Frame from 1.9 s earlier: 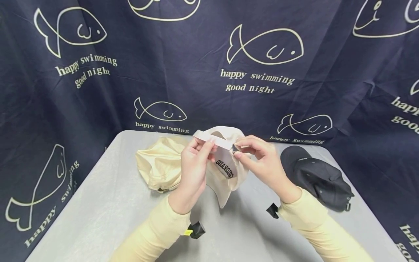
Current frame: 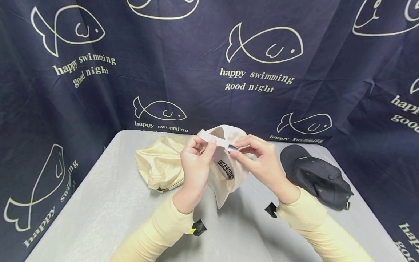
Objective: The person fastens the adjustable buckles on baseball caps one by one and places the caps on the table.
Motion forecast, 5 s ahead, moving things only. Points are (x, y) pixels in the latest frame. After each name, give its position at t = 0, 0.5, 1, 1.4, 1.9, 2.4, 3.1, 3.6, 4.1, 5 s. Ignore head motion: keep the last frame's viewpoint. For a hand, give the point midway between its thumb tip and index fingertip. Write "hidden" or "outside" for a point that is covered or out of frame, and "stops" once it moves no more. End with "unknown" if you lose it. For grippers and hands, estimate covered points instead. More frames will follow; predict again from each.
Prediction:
left hand: (215, 142) (214, 143) (221, 142) (227, 144) (228, 148) (229, 154) (218, 143) (225, 148) (228, 150) (232, 152)

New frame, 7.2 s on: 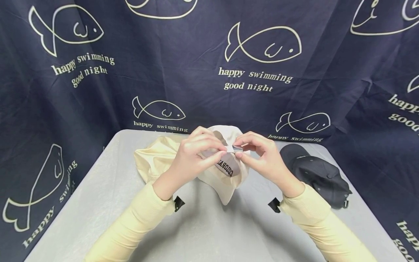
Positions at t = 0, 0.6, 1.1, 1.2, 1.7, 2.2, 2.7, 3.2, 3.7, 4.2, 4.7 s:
left hand: (228, 152) (233, 152) (233, 154) (231, 153) (232, 154) (230, 152) (231, 152) (231, 154) (234, 153) (239, 153) (237, 154)

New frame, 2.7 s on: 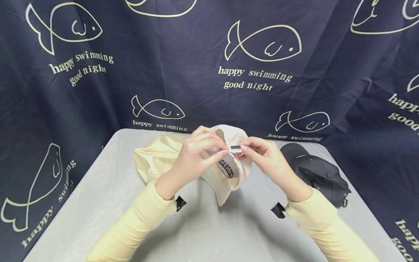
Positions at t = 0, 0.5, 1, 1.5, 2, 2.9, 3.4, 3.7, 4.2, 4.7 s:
white baseball cap with COLORADO lettering: (227, 163) (226, 163) (227, 164) (228, 165) (228, 165) (220, 158) (219, 156) stops
left hand: (231, 152) (231, 153) (234, 152) (239, 153) (237, 153) (227, 146) (223, 146) (222, 146) (223, 144) (224, 141)
right hand: (243, 151) (244, 151) (243, 154) (241, 152) (243, 152) (252, 149) (259, 148) (261, 148) (261, 146) (256, 142)

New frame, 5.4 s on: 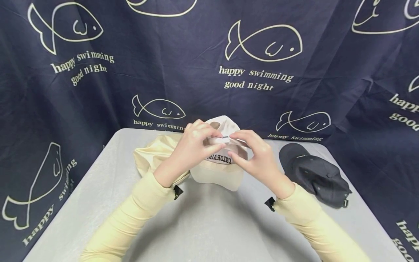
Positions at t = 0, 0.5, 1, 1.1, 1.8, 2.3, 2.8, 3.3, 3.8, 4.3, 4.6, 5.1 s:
left hand: (227, 142) (232, 143) (231, 145) (231, 145) (217, 134) (206, 128) (207, 129) (212, 137) (211, 138) stops
right hand: (235, 145) (231, 145) (231, 144) (230, 144) (233, 146) (234, 148) (235, 154) (235, 158) (237, 159) (251, 138) (252, 134) (249, 135)

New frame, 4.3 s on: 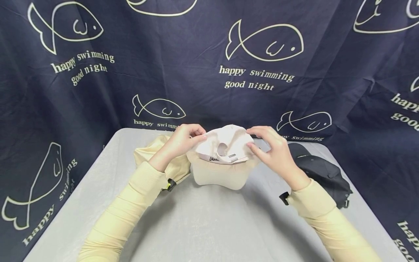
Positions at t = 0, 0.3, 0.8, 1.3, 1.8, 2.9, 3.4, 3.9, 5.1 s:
white baseball cap with COLORADO lettering: (223, 156) (223, 156) (223, 157) (223, 159) (224, 160) (227, 144) (225, 135) (224, 126) (224, 137)
left hand: (209, 138) (209, 138) (209, 139) (210, 139) (210, 139) (213, 123) (211, 114) (212, 108) (211, 129)
right hand: (251, 138) (253, 134) (250, 135) (250, 139) (251, 140) (252, 125) (248, 116) (247, 109) (244, 129)

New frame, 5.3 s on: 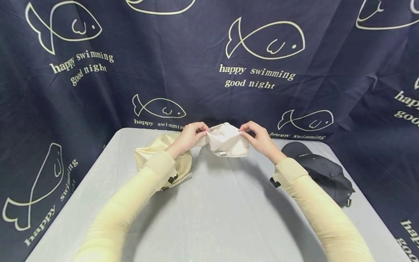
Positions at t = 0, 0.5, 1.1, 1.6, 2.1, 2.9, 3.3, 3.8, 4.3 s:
white baseball cap with COLORADO lettering: (225, 140) (227, 149) (225, 156) (226, 156) (225, 159) stops
left hand: (212, 133) (214, 145) (215, 156) (218, 161) (216, 168) (212, 170) (216, 164) (237, 158) (255, 156)
right hand: (244, 132) (246, 143) (243, 154) (245, 160) (244, 166) (248, 166) (257, 162) (280, 155) (303, 156)

